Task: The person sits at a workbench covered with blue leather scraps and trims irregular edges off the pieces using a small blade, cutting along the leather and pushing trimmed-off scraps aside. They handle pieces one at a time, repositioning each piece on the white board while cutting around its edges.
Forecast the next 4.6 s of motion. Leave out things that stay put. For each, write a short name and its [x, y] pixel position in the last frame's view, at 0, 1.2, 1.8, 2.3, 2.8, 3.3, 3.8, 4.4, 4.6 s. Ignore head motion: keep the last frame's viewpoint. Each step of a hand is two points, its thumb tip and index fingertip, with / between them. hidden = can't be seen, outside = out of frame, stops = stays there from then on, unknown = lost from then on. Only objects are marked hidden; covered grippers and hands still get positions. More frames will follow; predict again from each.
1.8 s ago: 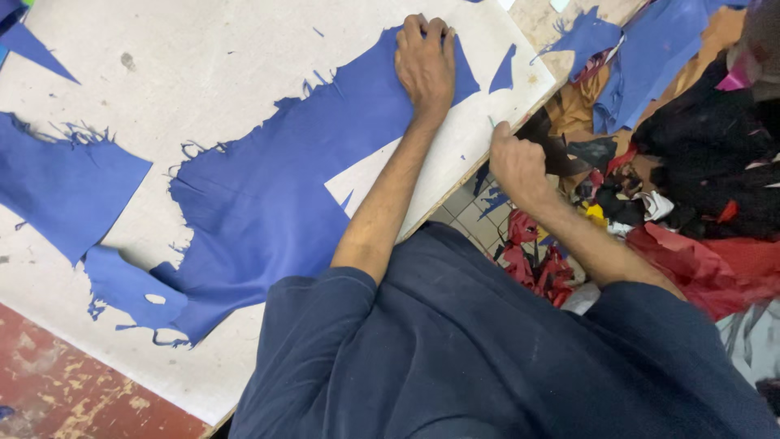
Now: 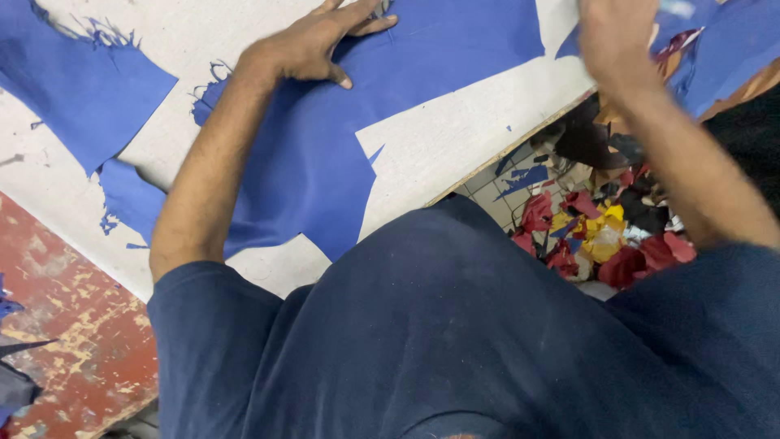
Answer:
large ragged blue leather hide: [311, 140] [299, 150] [298, 125] [298, 125] [298, 125] [298, 125] [298, 125] [300, 136] [301, 166]
teal cutting blade: hidden [401, 166] [473, 116] stops
left hand: [351, 90]/outside [332, 53]/[397, 14] outside outside outside outside outside [282, 78]/[230, 96] [288, 74]/[237, 93]

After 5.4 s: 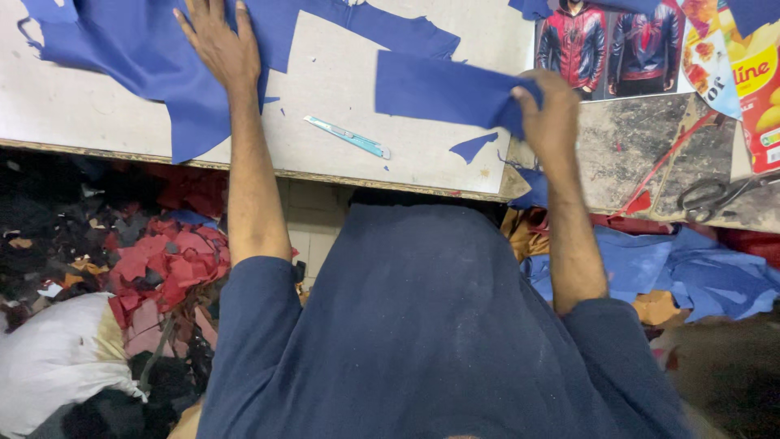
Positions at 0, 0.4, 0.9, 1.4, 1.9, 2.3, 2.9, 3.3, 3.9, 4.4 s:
large ragged blue leather hide: [183, 49] [213, 46] [201, 43] [267, 21] outside outside stops
rectangular blue leather panel: [451, 91] [588, 70] [560, 69] [560, 69] [560, 69] hidden hidden hidden [320, 52] [300, 42]
left hand: [244, 3]/outside [289, 82]/[290, 46] [160, 10]/outside [327, 9]/outside [384, 116]/[390, 56] outside [134, 8]/outside outside [249, 17]/[227, 11] [285, 94]/[275, 58]
right hand: [516, 91]/[525, 76] [510, 84]/[522, 58] [303, 13]/outside [421, 59]/[442, 57] [498, 97]/[507, 78] [313, 96]/[339, 31] unknown

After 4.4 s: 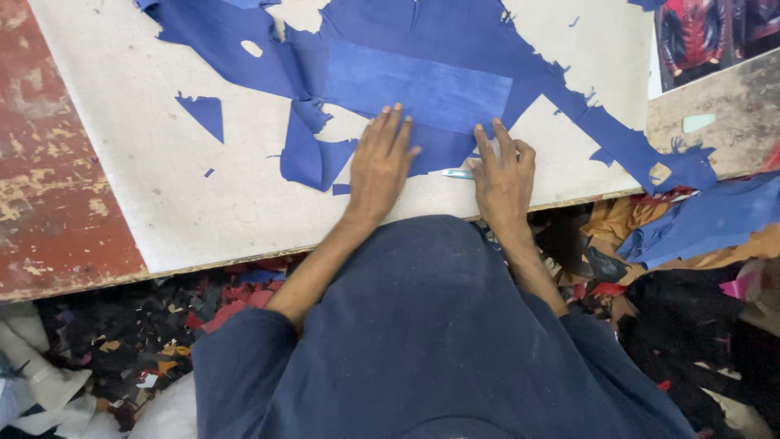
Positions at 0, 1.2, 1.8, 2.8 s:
teal cutting blade: [461, 173] [466, 175] [493, 182] [466, 184]
rectangular blue leather panel: [417, 88] [406, 96] stops
left hand: [419, 145]/[406, 113] [392, 129]/[372, 99] [391, 128]/[370, 98] [386, 116]/[366, 93]
right hand: [473, 163]/[478, 129] [474, 193]/[474, 176] [497, 186]/[499, 180] [462, 185]/[461, 152]

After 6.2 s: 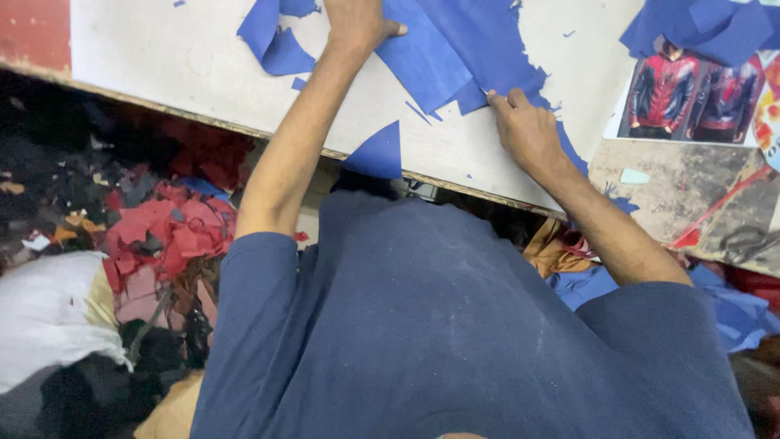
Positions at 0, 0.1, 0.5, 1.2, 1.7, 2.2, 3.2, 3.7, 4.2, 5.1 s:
teal cutting blade: [490, 94] [490, 94] [464, 109] [404, 149] outside [296, 56] [445, 91] [427, 147] hidden hidden
rectangular blue leather panel: hidden [424, 57] [385, 21] [385, 27] [407, 64] [393, 43] [393, 30] [393, 155] [737, 174] [765, 142]
second blue leather panel: hidden hidden hidden hidden hidden [425, 85] [410, 84] [367, 54] [652, 161] hidden
right hand: [501, 111]/[493, 93] [500, 112]/[492, 93] [459, 110]/[474, 91] [390, 148]/[406, 135] outside [294, 76]/[304, 57] [423, 95]/[448, 89] [437, 152]/[426, 128] [714, 192]/[713, 184] [476, 97]/[470, 82]

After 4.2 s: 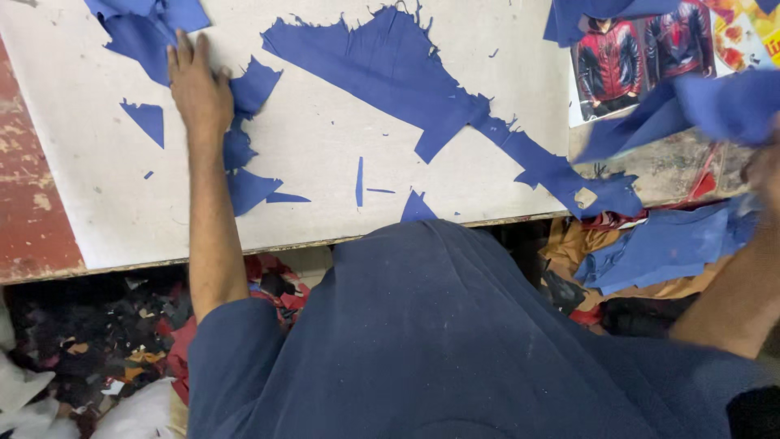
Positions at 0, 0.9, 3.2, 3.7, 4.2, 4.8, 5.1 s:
teal cutting blade: hidden hidden [478, 191] [480, 189] [488, 182] [690, 79] [707, 87]
rectangular blue leather panel: [729, 107] [748, 60] stops
left hand: [221, 68]/[197, 33] [415, 158]/[420, 74] unknown
right hand: [711, 138]/[707, 128] [437, 136]/[425, 126] [480, 194]/[488, 183] [484, 191]/[490, 183] [487, 182]/[494, 174] [664, 80]/[712, 43] [663, 88]/[724, 49]

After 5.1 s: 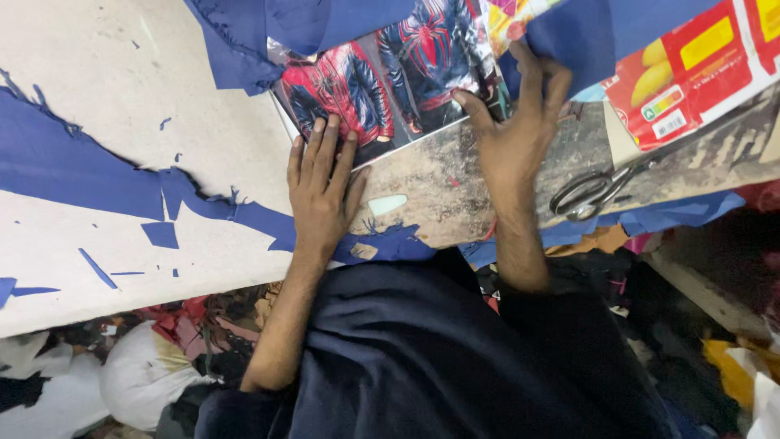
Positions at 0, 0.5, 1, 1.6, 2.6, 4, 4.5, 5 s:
large ragged blue leather hide: [55, 165] [55, 165] [55, 165] [55, 165] [55, 165] [55, 165] [55, 165] [32, 151]
teal cutting blade: [500, 104] [491, 108] [496, 81] [166, 163] [24, 122] hidden [18, 85] [137, 115]
left hand: [365, 168]/[351, 132] [346, 172]/[341, 144] [365, 174]/[355, 128] [65, 137]/outside [74, 137]/outside [74, 141]/outside [56, 130]/outside unknown
right hand: [454, 99]/[516, 48] [443, 108]/[505, 56] [468, 94]/[513, 42] [175, 163]/[154, 158] [30, 114]/[20, 120] [25, 115]/[1, 122] [37, 85]/[24, 80] [64, 100]/[30, 90]

